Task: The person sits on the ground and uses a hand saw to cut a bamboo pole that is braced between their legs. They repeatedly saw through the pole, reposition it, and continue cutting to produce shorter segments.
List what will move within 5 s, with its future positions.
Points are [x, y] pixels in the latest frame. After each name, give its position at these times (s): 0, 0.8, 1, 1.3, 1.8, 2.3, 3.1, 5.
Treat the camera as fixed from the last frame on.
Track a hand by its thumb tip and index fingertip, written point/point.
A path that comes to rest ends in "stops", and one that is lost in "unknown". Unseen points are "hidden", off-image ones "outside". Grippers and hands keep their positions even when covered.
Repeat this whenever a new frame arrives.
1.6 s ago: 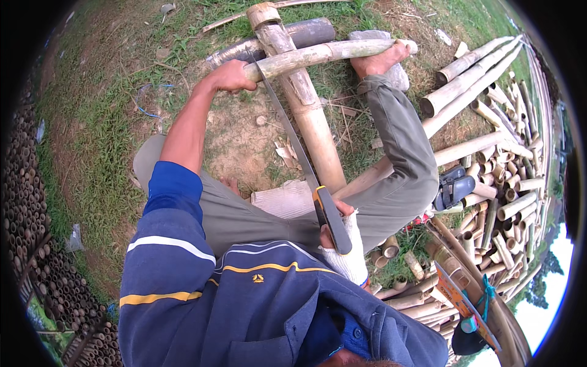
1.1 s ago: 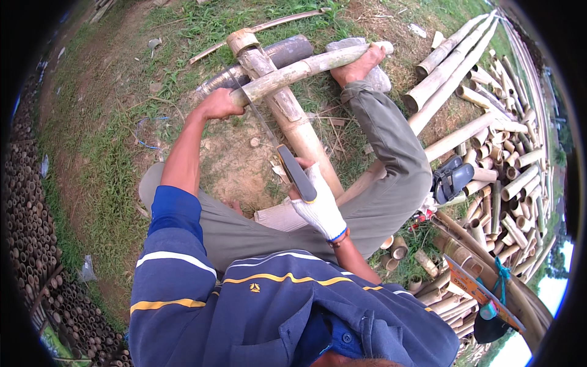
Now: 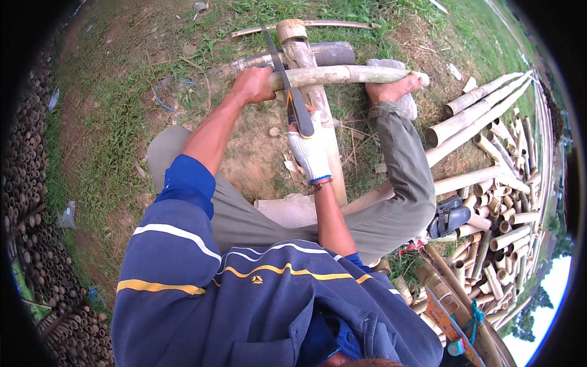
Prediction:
hand saw with yellow and black handle: [286, 84] [284, 92] [304, 155] [289, 78] [298, 129] [301, 151] [301, 118] [304, 137]
right hand: [291, 135]/[303, 113] [293, 142]/[303, 119] [316, 211]/[324, 187] [288, 127]/[299, 107] [305, 179]/[314, 156] [304, 210]/[315, 183] [292, 163]/[304, 139] [293, 194]/[306, 163]

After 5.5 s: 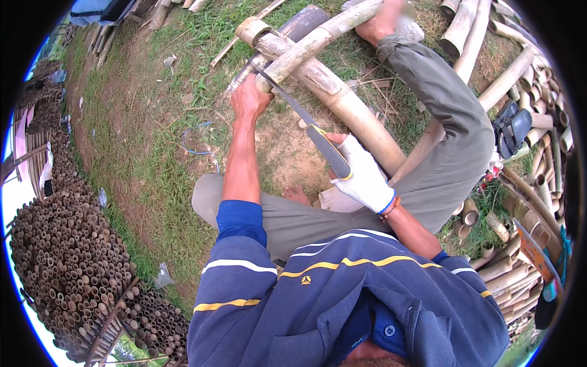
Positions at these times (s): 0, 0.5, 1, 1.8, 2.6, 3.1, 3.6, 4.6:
hand saw with yellow and black handle: [303, 115] [291, 105] [300, 115] [307, 122] [305, 119] [308, 124] stops
mottled greenish bamboo pole: [321, 37] [330, 32] [330, 32] [340, 28] [324, 13] [286, 23] [220, 160] [202, 192]
short bamboo offcut: hidden [244, 83] [234, 99] [272, 114] stops
left hand: [271, 93]/[257, 78] [261, 89]/[237, 79] [246, 97]/[232, 104] [292, 67]/[272, 50] [284, 65]/[293, 77] [210, 208]/[204, 178] [170, 238]/[151, 230] [247, 236]/[231, 237]
right hand: [332, 169]/[330, 139] [323, 165]/[318, 133] [329, 172]/[327, 158] [324, 166]/[325, 153] [319, 160]/[320, 146] [403, 35]/[378, 25] [312, 96]/[282, 4] [231, 117]/[235, 72]

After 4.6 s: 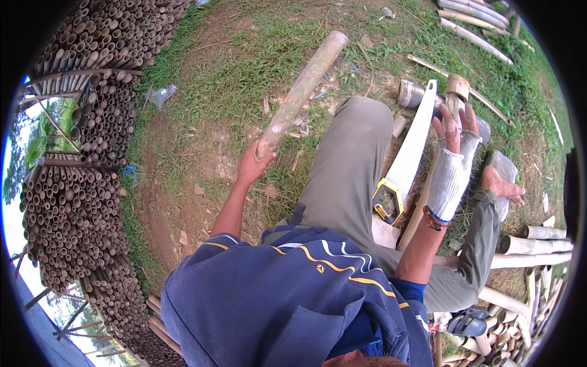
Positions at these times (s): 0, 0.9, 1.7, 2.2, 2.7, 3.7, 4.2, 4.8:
mottled greenish bamboo pole: [301, 92] [268, 106] [319, 74] stops
thick pale bamboo pole: [503, 301] [503, 301] [503, 301] [497, 313] [511, 231] [451, 116] [474, 135] [464, 135]
left hand: [275, 156]/[263, 140] [248, 155]/[239, 146] [283, 73]/[279, 64] [362, 43]/[362, 26] [467, 156]/[504, 155] [449, 128]/[469, 112] [412, 102]/[427, 86] [423, 68]/[413, 63]
right hand: [452, 120]/[468, 108] [478, 307]/[482, 305] [448, 275]/[446, 276] [486, 323]/[485, 313] [477, 250]/[477, 237] [478, 124]/[470, 114] [486, 151]/[483, 153] [451, 172]/[451, 174]

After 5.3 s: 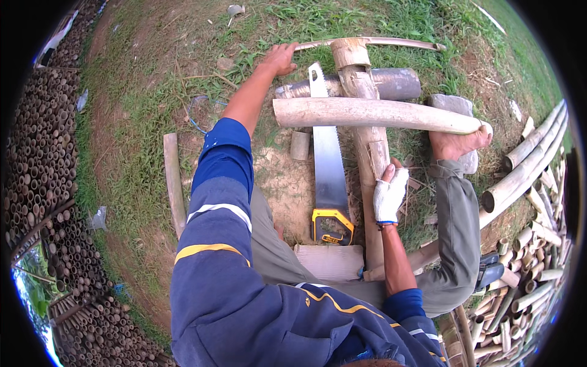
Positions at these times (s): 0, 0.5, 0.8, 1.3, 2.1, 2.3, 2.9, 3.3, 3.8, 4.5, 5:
thick pale bamboo pole: [381, 113] [381, 113] [381, 113] [381, 113] [381, 113] [381, 113] [381, 113] [381, 113] [381, 113] [398, 128] [410, 157]
thin bamboo measuring stick: [371, 40] [362, 36] [355, 6] [420, 83] [425, 105] [423, 107] [419, 108] [425, 111] [422, 117] [420, 120] [411, 125]
left hand: [295, 65]/[297, 44] [302, 58]/[292, 52] [303, 20]/[272, 20] [347, 86]/[334, 61] [370, 104]/[361, 82] [374, 107]/[367, 84] [349, 108]/[353, 84] [351, 106]/[355, 84] [358, 116]/[353, 96] [319, 112]/[311, 97] [321, 122]/[323, 99]
right hand: [392, 166]/[395, 160] [394, 159]/[396, 155] [393, 154]/[396, 153] [392, 174]/[394, 173] [385, 175]/[391, 171] [385, 175]/[391, 171] [385, 173]/[391, 168] [324, 220]/[331, 209] [321, 228]/[325, 214] [318, 222]/[322, 210] [320, 223]/[325, 211]

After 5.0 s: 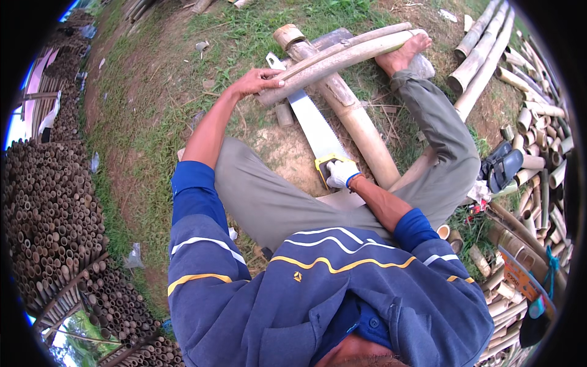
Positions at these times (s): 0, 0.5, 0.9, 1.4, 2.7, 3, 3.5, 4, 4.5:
hand saw with yellow and black handle: [316, 130] [315, 130] [315, 129] [317, 130] [345, 147] [394, 173] [326, 123] [308, 95] [316, 115]
thin bamboo measuring stick: [335, 49] [343, 44] [350, 47] [357, 44] [370, 42] [359, 44] [332, 28] stops
left hand: [285, 84]/[283, 74] [283, 86]/[282, 73] [281, 84]/[282, 74] [307, 73]/[302, 60] [310, 85]/[309, 68] [296, 70]/[295, 65] [225, 65]/[222, 65] [288, 105]/[275, 80] [284, 105]/[273, 96]
right hand: [329, 178]/[330, 168] [328, 178]/[328, 170] [328, 178]/[327, 171] [328, 179]/[328, 171] [385, 220]/[379, 191] [465, 235]/[469, 210] [400, 162]/[393, 157] [342, 143]/[338, 136] [356, 159]/[357, 162]

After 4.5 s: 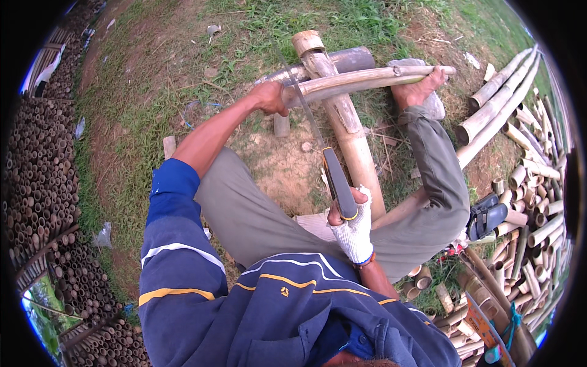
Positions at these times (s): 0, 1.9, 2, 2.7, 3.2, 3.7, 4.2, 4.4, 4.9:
hand saw with yellow and black handle: [319, 139] [314, 121] [314, 121] [324, 140] [323, 139] [322, 130] [333, 171] [317, 135] [336, 181]
left hand: [286, 115]/[276, 102] [289, 117]/[280, 96] [289, 117]/[280, 95] [287, 114]/[278, 94] [288, 115]/[279, 90] [290, 116]/[282, 87] [289, 117]/[281, 94] stops
right hand: [350, 193]/[350, 196] [329, 177]/[339, 161] [330, 178]/[339, 164] [337, 200]/[347, 169] [339, 195]/[348, 166] [337, 188]/[348, 158] [347, 235]/[358, 205] [329, 190]/[339, 158] [347, 244]/[358, 217]

